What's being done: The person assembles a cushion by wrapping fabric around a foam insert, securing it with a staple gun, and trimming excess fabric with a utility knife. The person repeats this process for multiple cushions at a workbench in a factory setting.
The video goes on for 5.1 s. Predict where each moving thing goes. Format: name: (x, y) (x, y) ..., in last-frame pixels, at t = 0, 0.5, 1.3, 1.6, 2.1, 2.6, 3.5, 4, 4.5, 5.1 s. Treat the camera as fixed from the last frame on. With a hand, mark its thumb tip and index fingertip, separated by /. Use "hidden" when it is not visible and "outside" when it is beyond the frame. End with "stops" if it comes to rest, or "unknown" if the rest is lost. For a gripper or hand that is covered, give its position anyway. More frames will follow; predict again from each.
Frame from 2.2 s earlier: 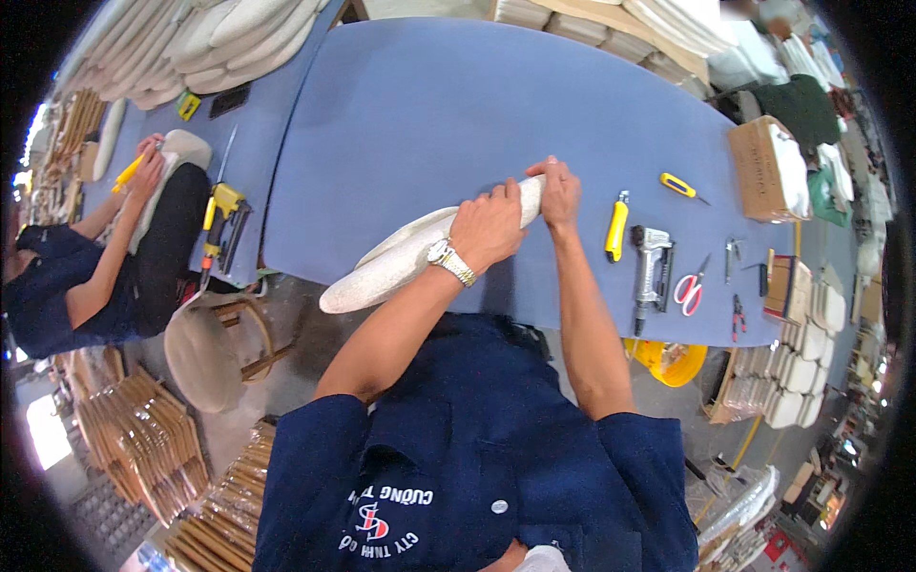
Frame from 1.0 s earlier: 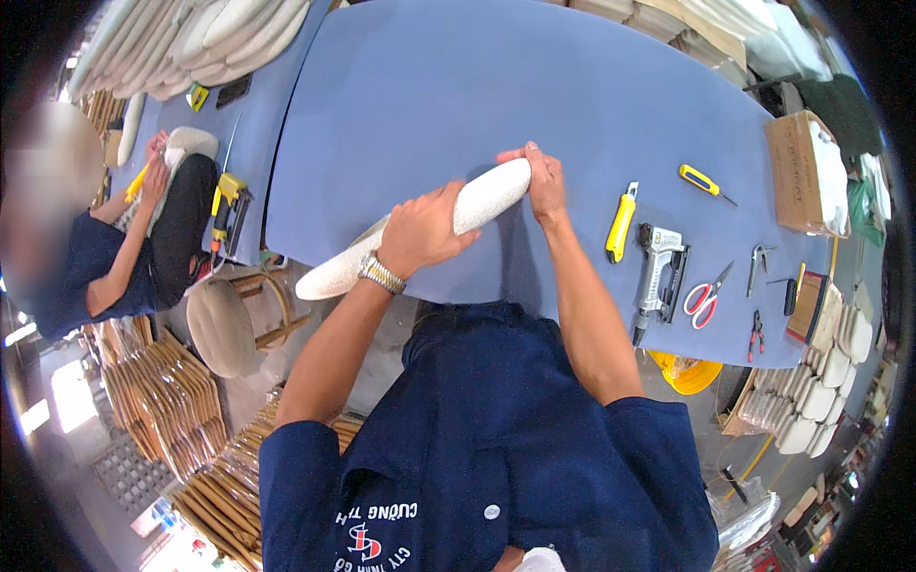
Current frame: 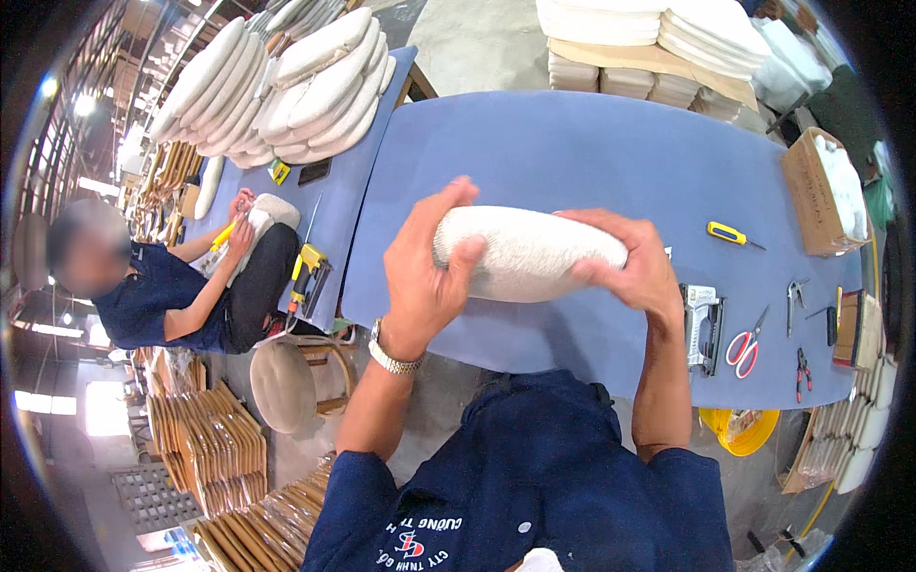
cream fabric-covered cushion: (524, 253) (437, 293) (513, 296) (527, 258) (538, 251) (484, 260) stops
left hand: (479, 226)/(460, 187) (373, 281)/(388, 244) (460, 278)/(474, 243) (479, 249)/(484, 209) (517, 246)/(509, 221) (506, 295)/(491, 256) (528, 314)/(514, 272) (531, 315)/(519, 273) (535, 323)/(522, 273) (514, 326)/(514, 297)
right hand: (564, 273)/(557, 220) (489, 387)/(451, 289) (527, 304)/(505, 254) (542, 283)/(521, 231) (545, 275)/(544, 230) unknown

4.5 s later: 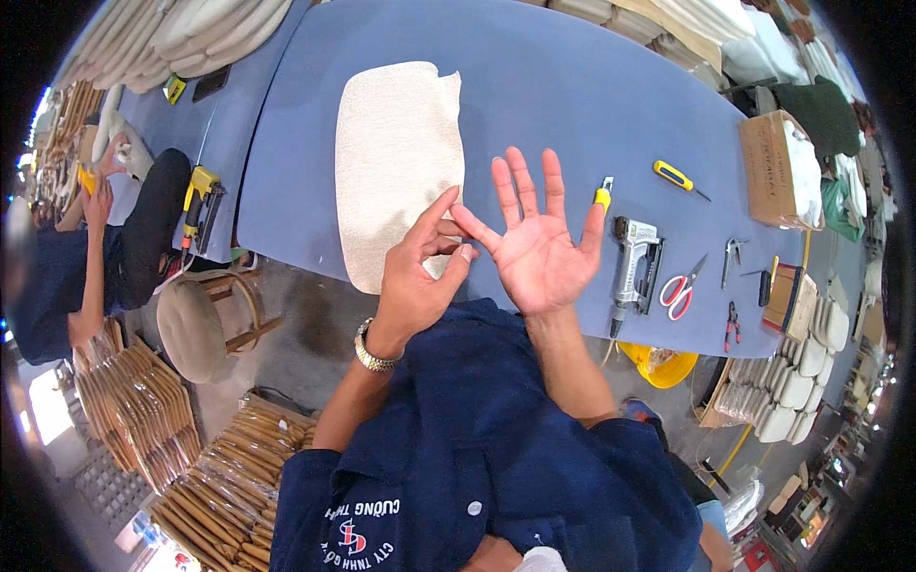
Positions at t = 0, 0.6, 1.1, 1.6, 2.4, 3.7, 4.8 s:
yellow utility knife: (601, 203) (593, 206) (428, 242) (478, 265) (475, 284) (455, 274) (460, 280)
left hand: (466, 252)/(453, 190) (438, 252)/(438, 217) (412, 216)/(429, 199) (512, 262)/(511, 235) (513, 300)/(516, 250) (495, 286)/(489, 237) (493, 289)/(491, 242)
right hand: (603, 203)/(550, 150) (578, 218)/(595, 200) (593, 214)/(559, 162) (663, 228)/(618, 167) (672, 245)/(629, 171) unknown

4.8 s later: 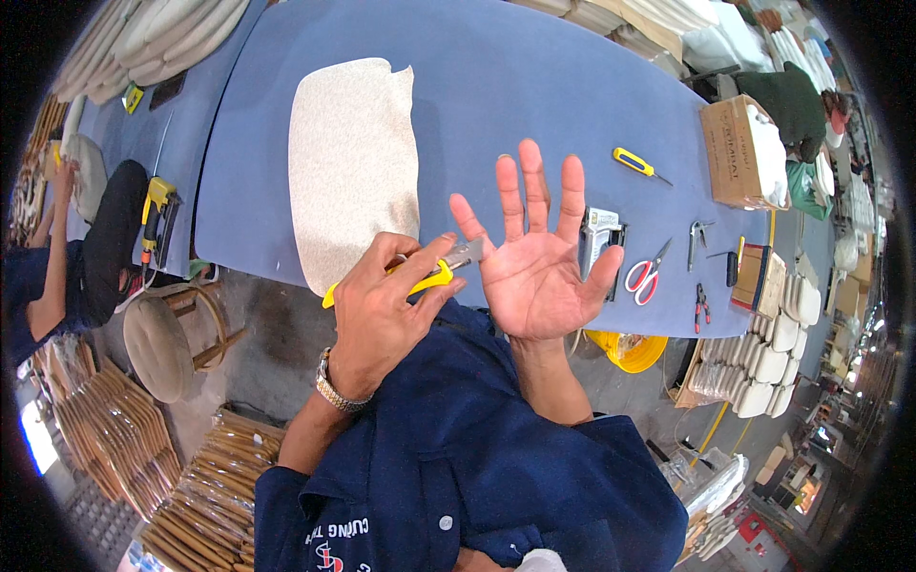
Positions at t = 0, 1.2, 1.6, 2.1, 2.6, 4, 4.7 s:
yellow utility knife: (417, 277) (416, 274) (419, 278) (441, 280) (432, 267) (403, 279) (405, 279)
left hand: (451, 285)/(446, 236) (455, 285)/(448, 237) (454, 289)/(450, 241) (462, 290)/(458, 243) (438, 270)/(440, 247) (428, 273)/(431, 256) (427, 273)/(433, 261)

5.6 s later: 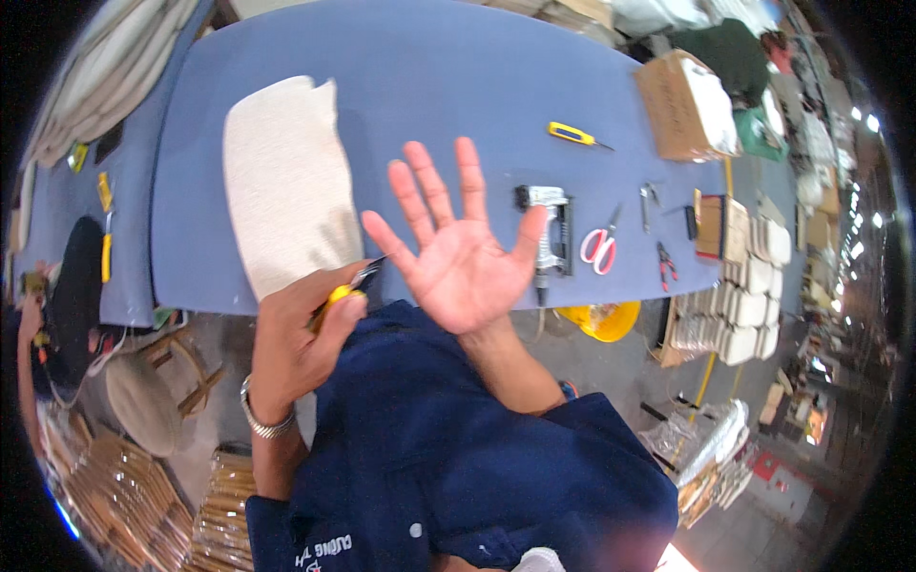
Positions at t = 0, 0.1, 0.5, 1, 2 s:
cream fabric-covered cushion: (291, 190) (291, 190) (291, 190) (292, 199) (342, 142)
yellow utility knife: (338, 297) (349, 294) (359, 242) (587, 194) (592, 173)
left hand: (358, 298)/(359, 271) (357, 298)/(359, 270) (339, 231)/(338, 204) (250, 253)/(256, 256) (329, 121)/(295, 104)
right hand: (550, 205)/(462, 139) (557, 203)/(466, 137) (359, 282)/(362, 223) (582, 192)/(598, 182) (363, 158)/(359, 130)

